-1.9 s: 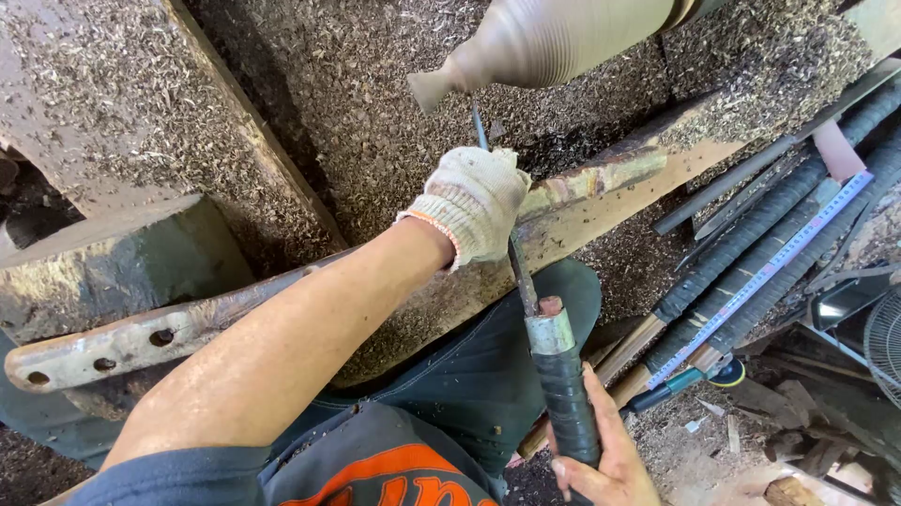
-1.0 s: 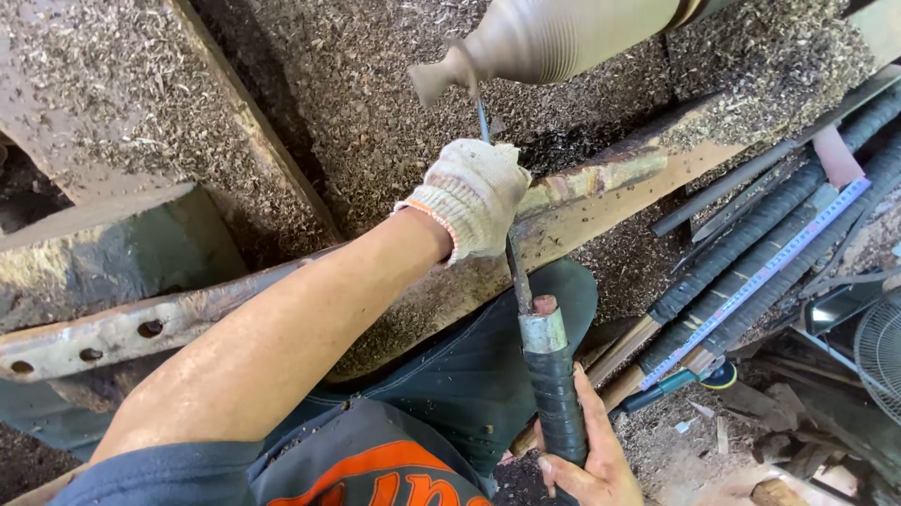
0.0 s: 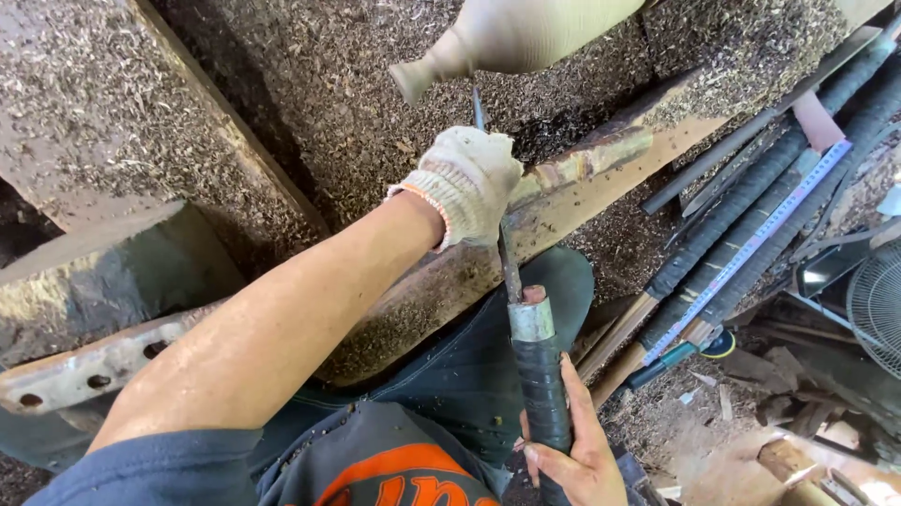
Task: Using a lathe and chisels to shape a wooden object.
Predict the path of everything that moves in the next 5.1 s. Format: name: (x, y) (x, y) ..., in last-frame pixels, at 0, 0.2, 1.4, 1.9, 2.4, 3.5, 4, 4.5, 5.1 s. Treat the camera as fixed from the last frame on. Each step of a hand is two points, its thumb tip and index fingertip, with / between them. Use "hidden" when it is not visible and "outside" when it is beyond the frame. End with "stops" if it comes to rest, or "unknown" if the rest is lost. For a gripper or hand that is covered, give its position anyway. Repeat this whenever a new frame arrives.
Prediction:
left hand: (487, 237)/(485, 195) (486, 231)/(486, 196) (474, 223)/(472, 200) (479, 230)/(476, 198) (478, 238)/(475, 195) (470, 225)/(465, 202) (469, 230)/(467, 200) (476, 237)/(472, 204) (467, 232)/(463, 202)
right hand: (530, 450)/(564, 355) (533, 452)/(566, 354) (570, 445)/(581, 340) (529, 459)/(559, 362) (527, 457)/(559, 364) (576, 444)/(583, 340) (550, 453)/(567, 355) (523, 468)/(555, 365) (541, 458)/(562, 361)

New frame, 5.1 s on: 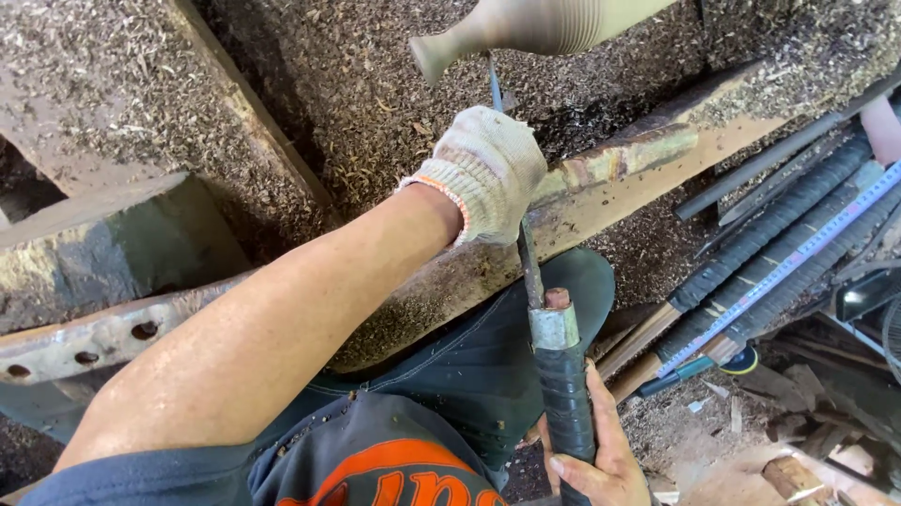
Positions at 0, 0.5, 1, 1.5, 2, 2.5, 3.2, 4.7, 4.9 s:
long chisel with black wrapped handle: (546, 309) (553, 305) (571, 329) (558, 306) (549, 307) (557, 317) (558, 315) (570, 324) (573, 325)
left hand: (499, 223)/(498, 190) (494, 220)/(491, 192) (525, 185)/(514, 164) (503, 223)/(508, 159) (503, 216)/(515, 155) (495, 211)/(511, 141) (500, 199)/(508, 159) (505, 220)/(518, 92) (500, 213)/(508, 91)
right hand: (556, 462)/(584, 363) (578, 456)/(597, 355) (632, 492)/(638, 415) (602, 463)/(602, 363) (578, 460)/(581, 381) (597, 470)/(596, 393) (601, 470)/(597, 391) (615, 478)/(618, 407) (619, 484)/(618, 411)

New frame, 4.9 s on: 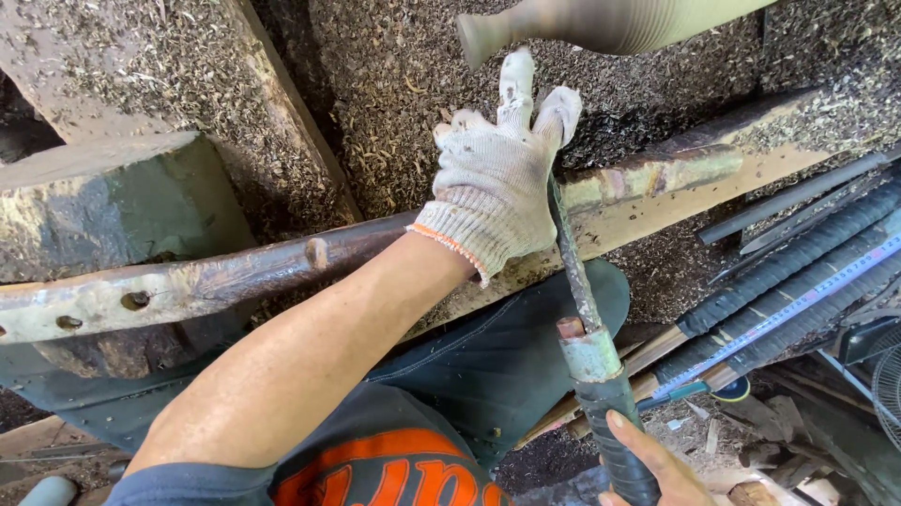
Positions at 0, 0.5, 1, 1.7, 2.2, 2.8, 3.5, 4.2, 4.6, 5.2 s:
long chisel with black wrapped handle: (587, 337) (580, 327) (575, 323) (575, 322) (564, 323) (540, 328) (559, 321) (580, 312) (578, 316) (559, 322)
left hand: (535, 217)/(563, 91) (557, 185)/(554, 157) (544, 211)/(559, 175) (541, 216)/(558, 176) (537, 220)/(558, 176) (521, 236)/(543, 193) (544, 212)/(553, 172) (550, 216)/(559, 172) (547, 208)/(557, 176) (547, 217)/(553, 191)
right hand: (605, 497)/(614, 426) (600, 482)/(608, 401) (590, 477)/(599, 403) (591, 473)/(595, 398) (573, 480)/(585, 403) (519, 497)/(553, 412) (554, 482)/(574, 401) (597, 469)/(600, 391) (593, 471)/(599, 393) (548, 484)/(575, 401)

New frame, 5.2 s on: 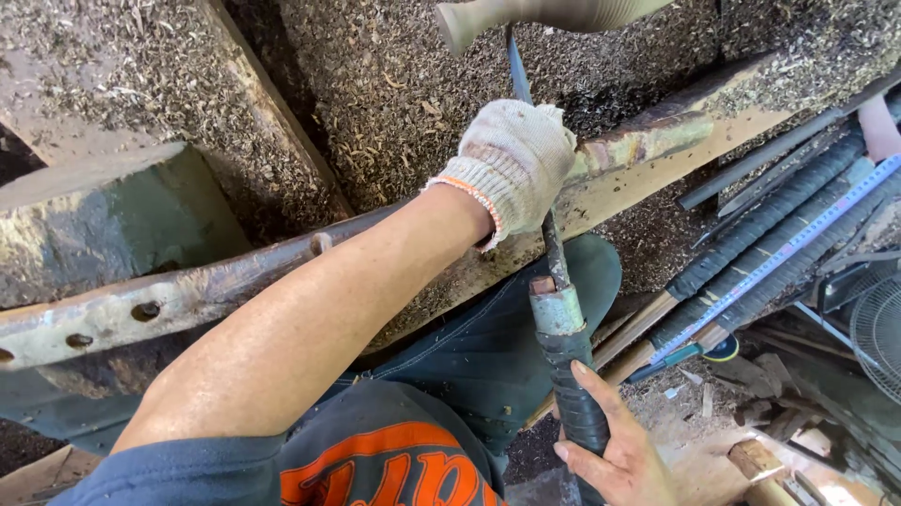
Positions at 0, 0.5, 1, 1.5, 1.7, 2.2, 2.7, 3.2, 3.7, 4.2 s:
long chisel with black wrapped handle: (556, 294) (548, 295) (576, 322) (572, 289) (572, 292) (566, 300) (553, 309) (569, 300) (575, 289) (570, 295)
wooden tool rest bar with holes: (362, 228) (362, 228) (390, 232) (364, 246) stops
left hand: (534, 191)/(538, 165) (562, 168)/(560, 139) (592, 172)/(573, 155) (543, 214)/(553, 166) (547, 217)/(556, 167) (547, 223)/(563, 175) (547, 234)/(567, 184) (546, 229)/(555, 179) (536, 209)/(539, 172) (535, 214)/(541, 173)
right hand: (561, 453)/(578, 370) (539, 463)/(570, 372) (580, 480)/(610, 378) (596, 442)/(600, 350) (595, 444)/(601, 357) (563, 462)/(584, 378) (530, 471)/(563, 387) (579, 457)/(595, 373) (601, 431)/(607, 355) (591, 445)/(600, 365)

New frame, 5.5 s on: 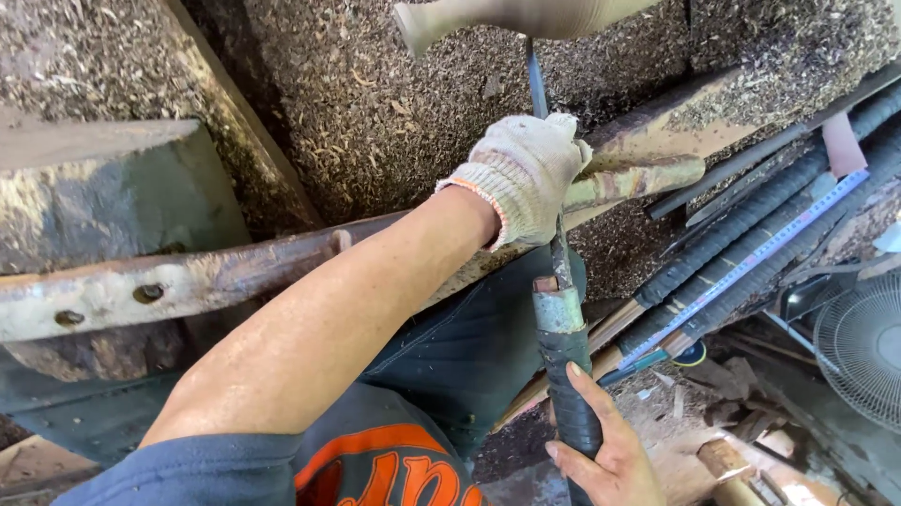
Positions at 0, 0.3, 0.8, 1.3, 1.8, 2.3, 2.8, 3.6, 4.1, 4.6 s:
long chisel with black wrapped handle: (558, 294) (570, 286) (576, 276) (576, 268) (561, 281) (547, 295) (532, 303) (579, 293) (569, 270) (557, 275)
wooden tool rest bar with holes: (369, 232) (369, 232) (369, 232) (369, 232) (369, 232) (369, 232) (369, 232) (353, 227) (349, 237) (349, 237)
left hand: (544, 213)/(563, 167) (547, 212)/(555, 166) (547, 202)/(551, 163) (534, 204)/(536, 169) (531, 212)/(538, 167) (526, 221)/(547, 177) (531, 238)/(562, 182) (574, 169)/(559, 144) (534, 205)/(544, 154) (533, 211)/(551, 154)
right hand: (552, 456)/(569, 370) (579, 444)/(591, 366) (596, 422)/(602, 345) (603, 405)/(606, 328) (576, 435)/(582, 360) (537, 459)/(554, 381) (497, 459)/(523, 386) (596, 438)/(614, 350) (595, 406)/(591, 337) (559, 418)/(564, 351)

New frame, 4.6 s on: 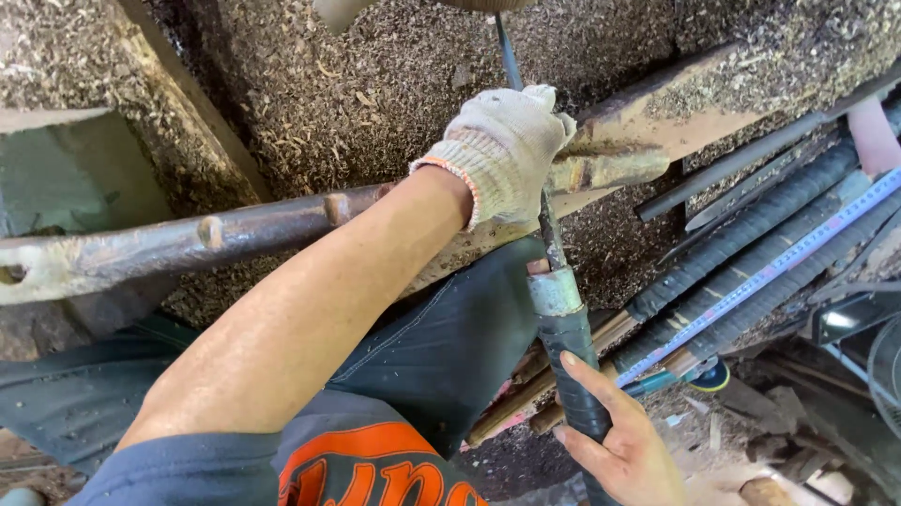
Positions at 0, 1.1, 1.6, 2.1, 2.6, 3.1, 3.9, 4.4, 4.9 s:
long chisel with black wrapped handle: (553, 275) (548, 277) (542, 277) (567, 262) (568, 258) (562, 267) (564, 289) (579, 304) (595, 242)
wooden tool rest bar with holes: (277, 221) (277, 221) (277, 221) (277, 221) (277, 221) (277, 221) (277, 221) (277, 221) (291, 184)
left hand: (522, 204)/(540, 141) (516, 207)/(527, 154) (517, 211)/(542, 154) (522, 200)/(518, 159) (528, 195)/(521, 157) (533, 205)/(552, 160) (570, 413)/(620, 410) (582, 222)/(584, 220) (578, 120)/(577, 99)
right hand: (559, 437)/(566, 361) (560, 435)/(561, 362) (536, 435)/(548, 362) (593, 419)/(592, 345) (601, 415)/(600, 338) (562, 420)/(573, 350) (545, 446)/(585, 358) (593, 437)/(613, 350) (626, 403)/(632, 295)

